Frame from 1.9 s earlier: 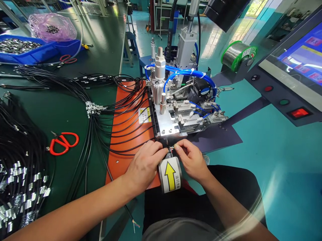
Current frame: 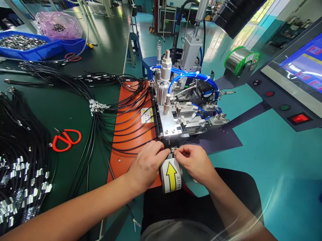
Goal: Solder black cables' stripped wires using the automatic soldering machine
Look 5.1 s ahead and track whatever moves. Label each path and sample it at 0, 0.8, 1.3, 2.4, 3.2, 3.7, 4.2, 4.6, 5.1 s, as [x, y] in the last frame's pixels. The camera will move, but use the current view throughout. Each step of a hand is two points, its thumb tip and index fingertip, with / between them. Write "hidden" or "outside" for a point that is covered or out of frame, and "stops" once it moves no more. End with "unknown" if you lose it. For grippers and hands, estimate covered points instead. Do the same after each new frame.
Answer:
black cable with stripped wires: [108, 164] [108, 164] [108, 164] [108, 164] [108, 164] [108, 164] [107, 163] [127, 139] [127, 140]
left hand: [166, 156]/[169, 154] [165, 155]/[169, 154] [165, 155]/[170, 154] [165, 156]/[169, 153] [164, 156]/[170, 153] [157, 158]/[161, 158] [160, 163]/[166, 154] [171, 159]/[168, 167] [170, 158]/[174, 155]
right hand: [177, 154]/[176, 160] [178, 150]/[179, 156] [179, 148]/[179, 154] [178, 144]/[178, 152] [177, 144]/[179, 152] [185, 148]/[185, 155] outside/[116, 239] [170, 176]/[165, 185] [191, 161]/[190, 151]

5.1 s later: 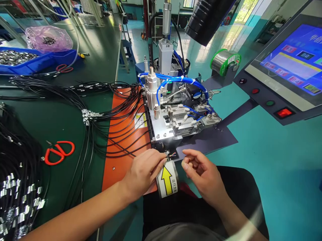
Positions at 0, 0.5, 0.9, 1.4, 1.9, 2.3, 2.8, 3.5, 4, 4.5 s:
right hand: [185, 163]/[184, 153] [180, 165]/[176, 153] [179, 167]/[175, 155] [180, 166]/[174, 157] [180, 166]/[174, 157] [180, 166]/[174, 155] [180, 166]/[175, 154] [179, 168]/[174, 155] [174, 160]/[172, 161] [173, 160]/[170, 161]

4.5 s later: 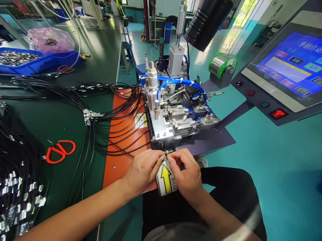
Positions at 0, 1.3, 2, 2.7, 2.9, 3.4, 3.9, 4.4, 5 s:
right hand: [172, 159]/[170, 160] [174, 156]/[172, 154] [173, 156]/[170, 155] [176, 153]/[172, 155] [176, 152]/[173, 157] [174, 152]/[174, 158] [174, 150]/[175, 157] [173, 150]/[174, 156] [172, 148]/[172, 154]

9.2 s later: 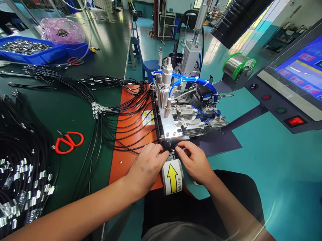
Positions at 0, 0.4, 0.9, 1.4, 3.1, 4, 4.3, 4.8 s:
small bunch of black cables: [93, 152] [93, 152] [93, 152] [93, 152] [94, 146] [119, 172] [124, 165] [122, 166]
left hand: [161, 157]/[167, 155] [162, 156]/[167, 156] [164, 159]/[168, 156] [161, 157]/[165, 157] [94, 148]/[88, 145] [126, 169]/[124, 170] [122, 163]/[125, 160] [123, 166]/[122, 161]
right hand: [179, 148]/[176, 149] [179, 148]/[178, 152] [178, 146]/[179, 154] [179, 146]/[180, 154] [169, 193]/[169, 200] [116, 200]/[116, 197] [135, 177]/[131, 175] [134, 176]/[133, 173]

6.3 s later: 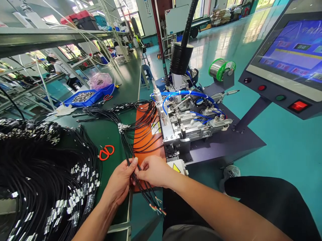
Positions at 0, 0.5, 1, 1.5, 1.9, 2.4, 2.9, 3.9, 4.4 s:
small bunch of black cables: [133, 166] [147, 152] [152, 150] [148, 153] stops
left hand: [140, 160]/[138, 166] [154, 161]/[158, 153] [170, 160]/[177, 152] [169, 162]/[172, 160] [172, 161]/[171, 163] [171, 160]/[169, 166] [169, 160]/[168, 167] stops
right hand: [138, 172]/[143, 177] [175, 167]/[167, 160] [187, 168]/[185, 156] [189, 163]/[188, 156] [187, 161]/[185, 154] [184, 160]/[180, 153] [185, 162]/[179, 154] [179, 160]/[177, 161] [179, 155]/[179, 159]

